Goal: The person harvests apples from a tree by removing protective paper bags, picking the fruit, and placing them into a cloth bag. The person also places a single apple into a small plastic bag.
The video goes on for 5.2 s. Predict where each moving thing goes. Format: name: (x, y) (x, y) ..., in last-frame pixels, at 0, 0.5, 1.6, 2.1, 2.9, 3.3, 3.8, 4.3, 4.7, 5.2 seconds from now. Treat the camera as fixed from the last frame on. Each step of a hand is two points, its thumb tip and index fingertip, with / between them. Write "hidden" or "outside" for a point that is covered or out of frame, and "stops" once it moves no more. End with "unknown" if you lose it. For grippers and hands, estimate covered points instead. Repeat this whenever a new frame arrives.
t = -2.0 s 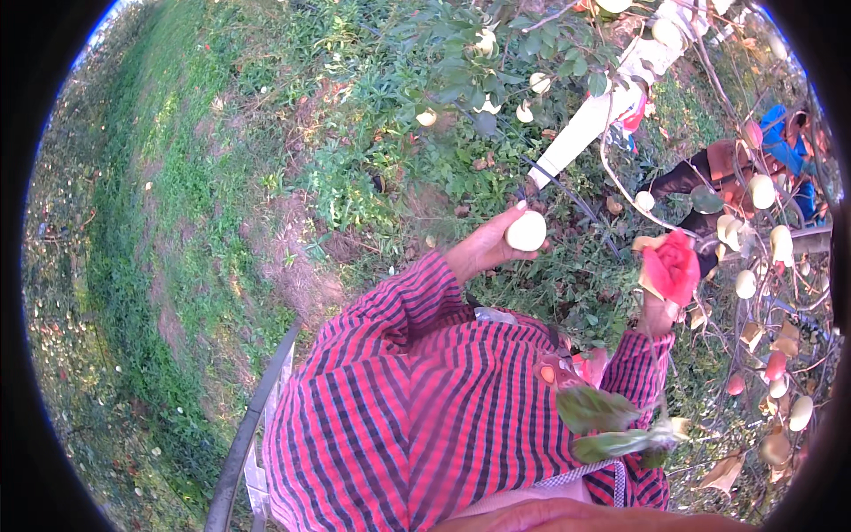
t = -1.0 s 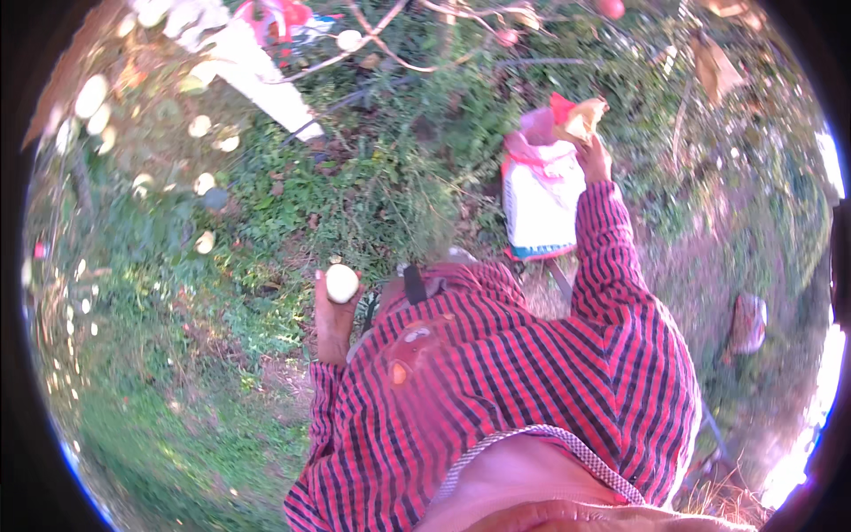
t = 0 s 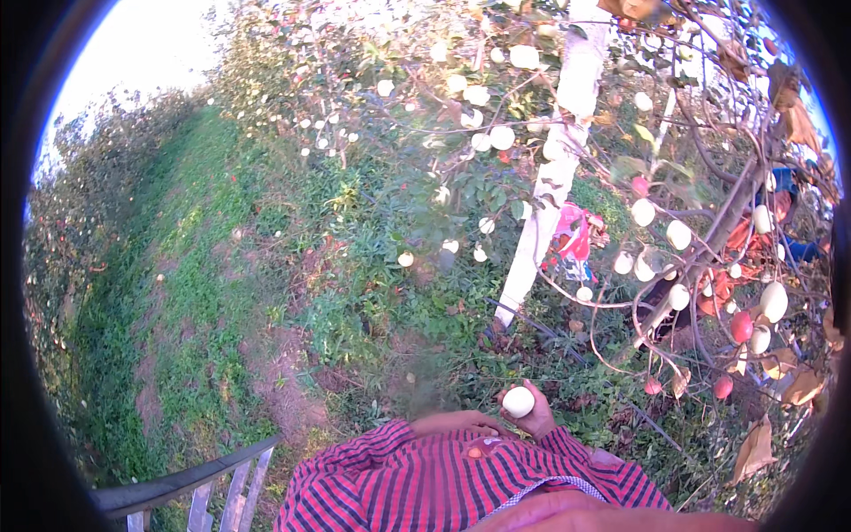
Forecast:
pale yellow apple: (519, 402) (534, 424) (365, 392) (295, 348) (251, 290) (205, 276) (215, 270) (204, 256) (189, 219) (214, 235)
clear plastic bag: hidden hidden hidden (204, 371) (195, 290) (186, 265) (183, 254) (192, 204) (195, 187) (223, 212)
left hand: (488, 429)/(497, 425) (521, 461)/(524, 456) (294, 412)/(302, 411) (238, 347)/(249, 345) (223, 282)/(223, 280) (209, 265)/(211, 263) (182, 251)/(189, 251) (195, 179)/(198, 183) (201, 168)/(206, 174) (207, 217)/(221, 211)
right hand: (523, 381)/(509, 386) (540, 407)/(532, 410) (356, 375)/(352, 382) (274, 348)/(281, 351) (242, 293)/(251, 290) (202, 276)/(208, 275) (213, 268)/(216, 269) (202, 251)/(211, 249) (186, 207)/(204, 199) (222, 218)/(225, 221)

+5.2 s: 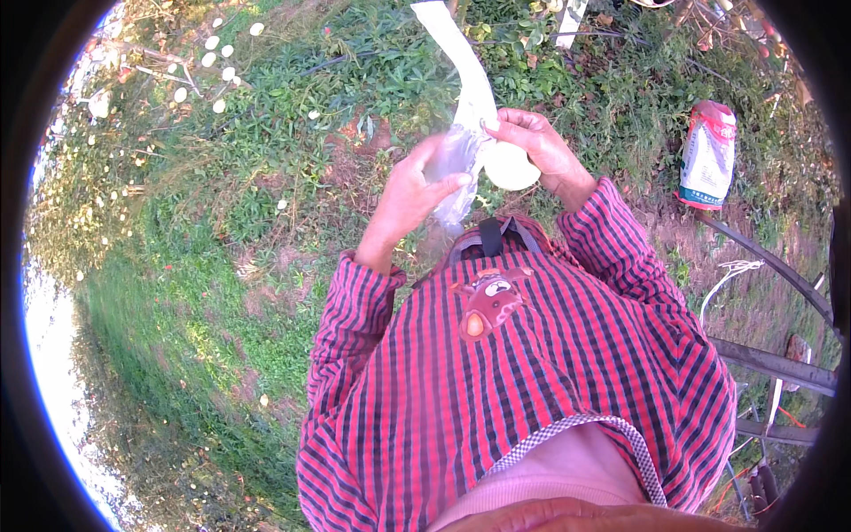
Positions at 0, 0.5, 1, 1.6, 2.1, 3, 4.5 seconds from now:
pale yellow apple: (511, 162) (518, 179) (549, 159) (554, 168) (568, 183) (500, 193) (522, 174)
clear plastic bag: (468, 120) (436, 137) (444, 125) (456, 141) (499, 181) (409, 158) (433, 169)
left hand: (451, 160)/(437, 130) (395, 120)/(404, 126) (301, 151)/(314, 147) (382, 144)/(385, 143) (430, 170)/(419, 131) (429, 170)/(421, 175) (408, 132)/(402, 125)
right hand: (491, 123)/(482, 129) (490, 137)/(477, 140) (536, 117)/(522, 119) (548, 130)/(534, 127) (566, 129)/(543, 134) (469, 168)/(461, 157) (498, 137)/(485, 142)

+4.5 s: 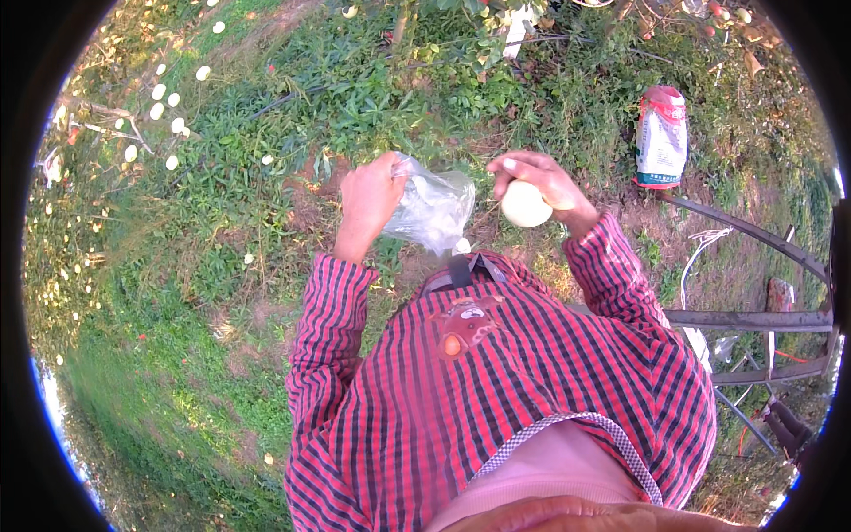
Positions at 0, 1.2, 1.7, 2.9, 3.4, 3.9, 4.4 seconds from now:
pale yellow apple: (527, 202) hidden (340, 202) (333, 185) (408, 209) (530, 255) (607, 226)
clear plastic bag: (432, 206) (350, 212) (345, 215) (332, 202) (387, 203) (536, 256) (616, 229)
pale yellow apple: hidden hidden hidden (340, 212) (378, 217) (540, 268) (616, 236)
left hand: (402, 171)/(394, 164) (313, 189)/(318, 196) (276, 184)/(277, 186) (336, 211)/(349, 210) (388, 208)/(398, 219) (488, 259)/(499, 251) (564, 230)/(562, 228)
right hand: (502, 169)/(485, 174) (393, 226)/(406, 216) (350, 231)/(354, 238) (337, 219)/(338, 225) (385, 203)/(384, 198) (584, 256)/(579, 243) (665, 239)/(658, 234)

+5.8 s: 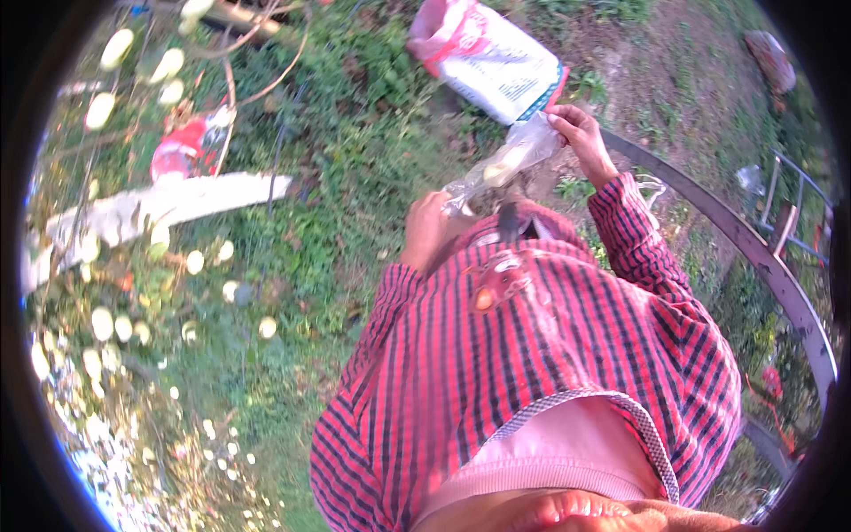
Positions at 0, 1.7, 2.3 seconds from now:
left hand: (440, 216)/(437, 202) (453, 89)/(448, 88) outside
right hand: (555, 117)/(548, 113) (562, 63)/(558, 67) unknown

